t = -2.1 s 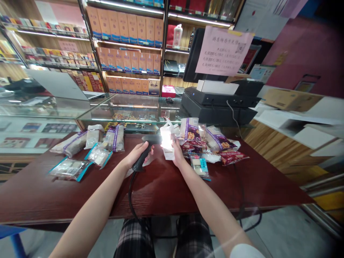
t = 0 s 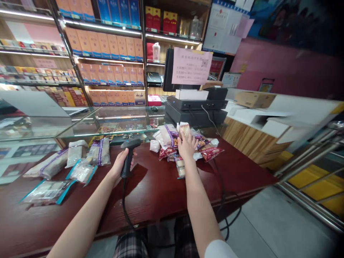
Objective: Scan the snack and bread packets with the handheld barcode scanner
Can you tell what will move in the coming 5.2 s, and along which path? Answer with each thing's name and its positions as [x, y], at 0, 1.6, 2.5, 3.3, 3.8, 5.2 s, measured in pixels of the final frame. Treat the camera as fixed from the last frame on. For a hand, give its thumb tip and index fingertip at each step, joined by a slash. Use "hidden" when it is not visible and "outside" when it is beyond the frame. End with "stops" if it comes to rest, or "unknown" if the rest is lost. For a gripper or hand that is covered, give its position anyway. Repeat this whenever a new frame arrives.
black handheld barcode scanner: [128, 155] [70, 164] [109, 161] [113, 153] [113, 157] hidden
purple-trimmed bread bag: [99, 151] [99, 151] [131, 151] [135, 152] [141, 148] [145, 145]
left hand: [129, 148]/[135, 153] [68, 159]/[73, 163] [108, 157]/[108, 155] [114, 145]/[122, 149] [112, 146]/[124, 149] unknown
right hand: [179, 138]/[182, 132] [94, 160]/[96, 156] [127, 164]/[130, 156] [134, 163]/[142, 152] [140, 155]/[145, 145] [152, 144]/[154, 143]

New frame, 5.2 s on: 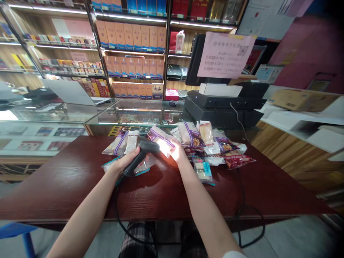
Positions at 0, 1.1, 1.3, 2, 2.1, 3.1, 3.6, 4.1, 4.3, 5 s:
black handheld barcode scanner: hidden [129, 147] [128, 147] [128, 147] [127, 147] [126, 146] [125, 145] [135, 149] [136, 149] [140, 150]
purple-trimmed bread bag: [162, 140] [155, 146] [160, 132] [203, 129] stops
teal-edged clear snack packet: [143, 166] [143, 166] [143, 166] [143, 166] [143, 166] [141, 164] [155, 155] [160, 141] stops
right hand: [170, 141]/[172, 139] [165, 143]/[164, 138] [172, 135]/[168, 131] [193, 138]/[194, 132] [194, 138]/[194, 132] [138, 163]/[144, 152] [154, 162]/[161, 156] [167, 149]/[164, 138] stops

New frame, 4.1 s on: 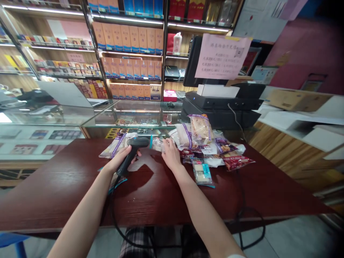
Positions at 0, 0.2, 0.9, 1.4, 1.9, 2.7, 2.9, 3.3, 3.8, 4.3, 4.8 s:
black handheld barcode scanner: [133, 152] [134, 152] [138, 153] [129, 150] [151, 146] [121, 150] [117, 148] [120, 149] [122, 150] [127, 152] [132, 156]
teal-edged clear snack packet: [158, 143] [158, 144] [158, 146] [166, 133] [182, 134] [177, 136] [179, 143] [183, 159] stops
teal-edged clear snack packet: [113, 179] [113, 179] [113, 179] [113, 179] [113, 179] [113, 179] [113, 179] [139, 165] [154, 159] [164, 147] [164, 149]
left hand: [132, 146]/[141, 154] [133, 145]/[142, 152] [140, 148]/[145, 157] [127, 141]/[137, 145] [149, 137]/[159, 145] [119, 142]/[131, 147] [113, 139]/[127, 146] [119, 141]/[130, 146] [121, 140]/[131, 145] [126, 144]/[137, 147] [132, 148]/[142, 152]
right hand: [166, 151]/[163, 140] [165, 152]/[162, 141] [164, 153]/[162, 142] [167, 143]/[172, 133] [186, 133]/[192, 126] [173, 142]/[169, 137] [157, 151]/[155, 148] [137, 172]/[145, 157] [155, 165]/[159, 153] [164, 154]/[165, 142] [168, 154]/[163, 144]

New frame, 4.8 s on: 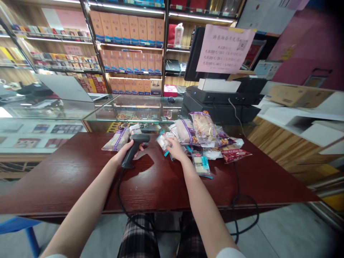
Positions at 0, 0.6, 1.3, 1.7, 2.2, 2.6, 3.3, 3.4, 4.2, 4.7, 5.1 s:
black handheld barcode scanner: [133, 148] [139, 152] [141, 155] [132, 144] [123, 140] [124, 140] [127, 141] [127, 140] [136, 146] [140, 149] [139, 149]
teal-edged clear snack packet: [164, 143] [163, 141] [163, 141] [163, 144] [161, 148] stops
small white bread packet: [135, 130] [135, 130] [135, 130] [135, 130] [135, 130] [135, 130] [139, 134] [142, 133] [162, 136] stops
left hand: [133, 140]/[143, 145] [140, 145]/[149, 150] [143, 147]/[151, 153] [130, 136]/[140, 141] [115, 134]/[127, 135] [119, 134]/[129, 134] [122, 134]/[132, 135] [122, 133]/[133, 135] [136, 141]/[144, 143] [142, 144]/[148, 146] [141, 143]/[148, 145]
right hand: [168, 147]/[164, 137] [170, 144]/[164, 136] [170, 144]/[164, 136] [168, 148]/[163, 140] [164, 148]/[162, 147] [151, 145]/[153, 139] [144, 145]/[149, 138] [149, 141]/[153, 134] [169, 145]/[168, 135] stops

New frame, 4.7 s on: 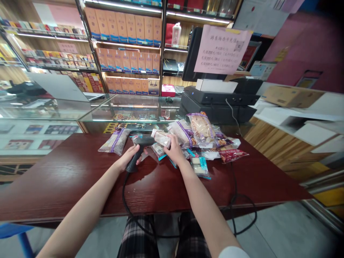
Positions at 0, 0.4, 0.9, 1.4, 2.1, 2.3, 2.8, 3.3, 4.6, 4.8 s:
black handheld barcode scanner: [138, 150] [137, 151] [135, 148] [128, 144] [116, 142] [114, 142] [115, 142] [116, 142] [132, 147] [131, 146]
teal-edged cake packet: [138, 142] [138, 142] [138, 142] [138, 142] [138, 142] [138, 142] [137, 141] [139, 138] [153, 137] [154, 136]
left hand: [140, 145]/[146, 147] [138, 144]/[146, 146] [136, 142]/[143, 144] [128, 137]/[134, 141] [111, 135]/[120, 136] [108, 134]/[119, 136] unknown
right hand: [167, 147]/[166, 136] [168, 147]/[165, 136] [166, 146]/[166, 136] [160, 150]/[158, 140] [161, 148]/[161, 138] [162, 148]/[159, 137] [137, 147]/[142, 136] [138, 140]/[141, 138] [157, 136]/[153, 142] [155, 137]/[152, 141]

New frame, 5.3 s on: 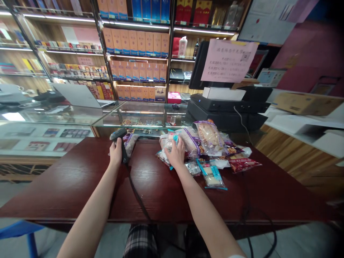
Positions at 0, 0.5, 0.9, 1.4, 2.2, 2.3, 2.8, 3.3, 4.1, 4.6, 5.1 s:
black handheld barcode scanner: [120, 143] [128, 148] [128, 148] [125, 149] [131, 148] [133, 150] [139, 155] [138, 154] [128, 146] [140, 148] [157, 148]
purple-trimmed bread bag: [129, 144] [138, 146] [146, 152] [147, 152] [165, 137] [165, 137] [164, 139] [163, 139] [150, 147] [150, 145] [147, 150]
left hand: [121, 138]/[123, 143] [131, 141]/[135, 145] [127, 139]/[134, 144] [125, 140]/[131, 144] [129, 139]/[139, 145] [132, 141]/[142, 147] [140, 147]/[148, 153] [136, 145]/[146, 150] [122, 139]/[132, 140] [142, 145]/[137, 144] [146, 149]/[141, 148]
right hand: [167, 147]/[172, 139] [165, 149]/[162, 143] [149, 159]/[154, 148] [149, 160]/[155, 156] [173, 143]/[173, 136] [174, 144]/[173, 136] [172, 145]/[171, 137] [171, 145]/[169, 138] [153, 159]/[151, 153] [145, 159]/[147, 150] [157, 154]/[158, 150]

